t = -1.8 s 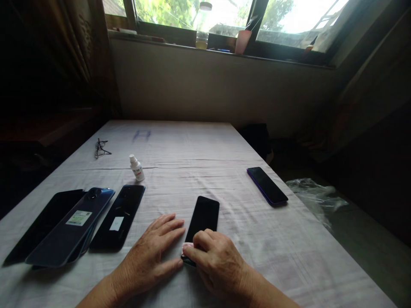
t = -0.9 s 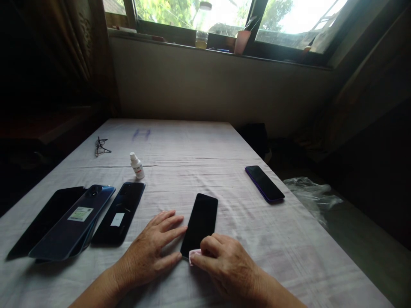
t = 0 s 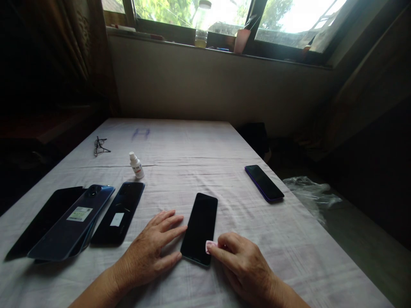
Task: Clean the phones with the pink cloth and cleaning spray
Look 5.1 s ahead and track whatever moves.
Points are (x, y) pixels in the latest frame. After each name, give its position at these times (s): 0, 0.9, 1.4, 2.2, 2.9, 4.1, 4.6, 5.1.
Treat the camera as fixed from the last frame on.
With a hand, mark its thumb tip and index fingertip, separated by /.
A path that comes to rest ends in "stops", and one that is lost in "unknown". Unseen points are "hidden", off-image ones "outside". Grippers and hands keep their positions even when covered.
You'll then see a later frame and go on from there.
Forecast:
pink cloth: (210, 246) (201, 250) (196, 249) (193, 247) (193, 244) (186, 248) (192, 253) (195, 252)
right hand: (220, 252)/(206, 248) (209, 254)/(198, 251) (203, 253)/(193, 249) (199, 252)/(189, 248) (199, 249)/(190, 246) (190, 252)/(184, 250) (199, 257)/(189, 254) (201, 257)/(191, 252)

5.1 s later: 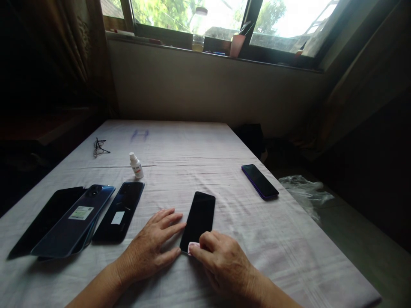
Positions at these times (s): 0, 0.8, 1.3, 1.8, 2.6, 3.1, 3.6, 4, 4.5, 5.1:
pink cloth: (193, 247) (200, 232) (198, 244) (199, 248) (209, 234) (207, 243) (200, 246) (202, 227) (195, 235) (190, 238)
right hand: (200, 252)/(190, 248) (205, 236)/(195, 234) (205, 247)/(195, 246) (208, 252)/(196, 249) (219, 240)/(206, 234) (216, 248)/(203, 244) (208, 250)/(198, 246) (207, 232)/(199, 229) (202, 240)/(192, 237) (195, 244)/(187, 240)

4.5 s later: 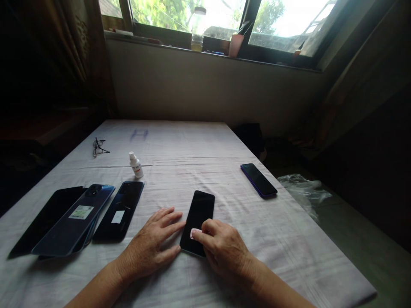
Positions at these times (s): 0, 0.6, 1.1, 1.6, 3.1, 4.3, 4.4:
pink cloth: (195, 233) (190, 236) (190, 224) (186, 240) (213, 215) (208, 215) (213, 211)
left hand: (174, 244)/(187, 224) (174, 244)/(184, 225) (173, 244)/(184, 225) (175, 244)/(183, 225) (205, 259)/(196, 210) (172, 241)/(173, 212) (171, 240)/(173, 212)
right hand: (202, 238)/(191, 235) (195, 242)/(187, 238) (196, 230)/(188, 227) (193, 246)/(184, 244) (223, 220)/(212, 214) (215, 220)/(206, 215) (219, 217)/(210, 211)

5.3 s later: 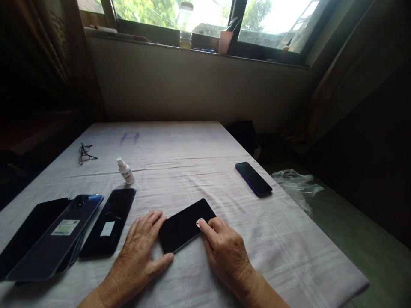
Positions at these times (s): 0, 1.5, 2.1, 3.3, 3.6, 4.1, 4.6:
pink cloth: (200, 223) (189, 224) (198, 215) (181, 221) (193, 207) (200, 200) (186, 210)
right hand: (207, 231)/(198, 221) (194, 228)/(188, 223) (205, 219)/(197, 213) (184, 224)/(181, 220) (198, 212)/(192, 208) (205, 205)/(199, 201) (190, 215)/(184, 212)

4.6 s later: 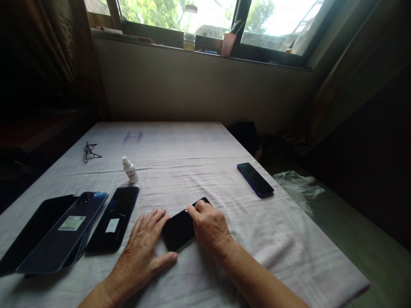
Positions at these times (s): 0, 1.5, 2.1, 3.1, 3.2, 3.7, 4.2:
pink cloth: (189, 209) (172, 241) (178, 235) (178, 245) (177, 247) (192, 228) (190, 239)
left hand: (169, 249)/(170, 218) (165, 245)/(172, 235) stops
right hand: (192, 214)/(187, 210) (176, 244)/(174, 245) (182, 240)/(177, 237) (181, 248)/(177, 247) (182, 250)/(177, 249) (194, 231)/(190, 229) (194, 245)/(187, 239)

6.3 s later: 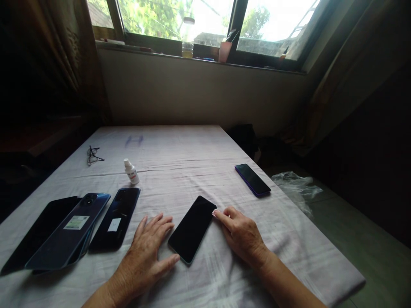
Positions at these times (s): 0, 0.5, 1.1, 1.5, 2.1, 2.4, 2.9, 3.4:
pink cloth: (215, 212) (213, 207) (200, 223) (218, 200) (217, 199) (212, 199) (202, 209) (206, 210)
left hand: (171, 251)/(174, 226) (177, 251)/(181, 219) (171, 246)/(173, 219) (161, 247)/(168, 217) (167, 247)/(168, 220) (165, 249)/(166, 221) stops
right hand: (223, 219)/(212, 212) (220, 213)/(212, 207) (213, 221)/(201, 216) (222, 201)/(215, 199) (218, 201)/(214, 201) (215, 203)/(208, 200) (209, 212)/(199, 211) (213, 213)/(203, 213)

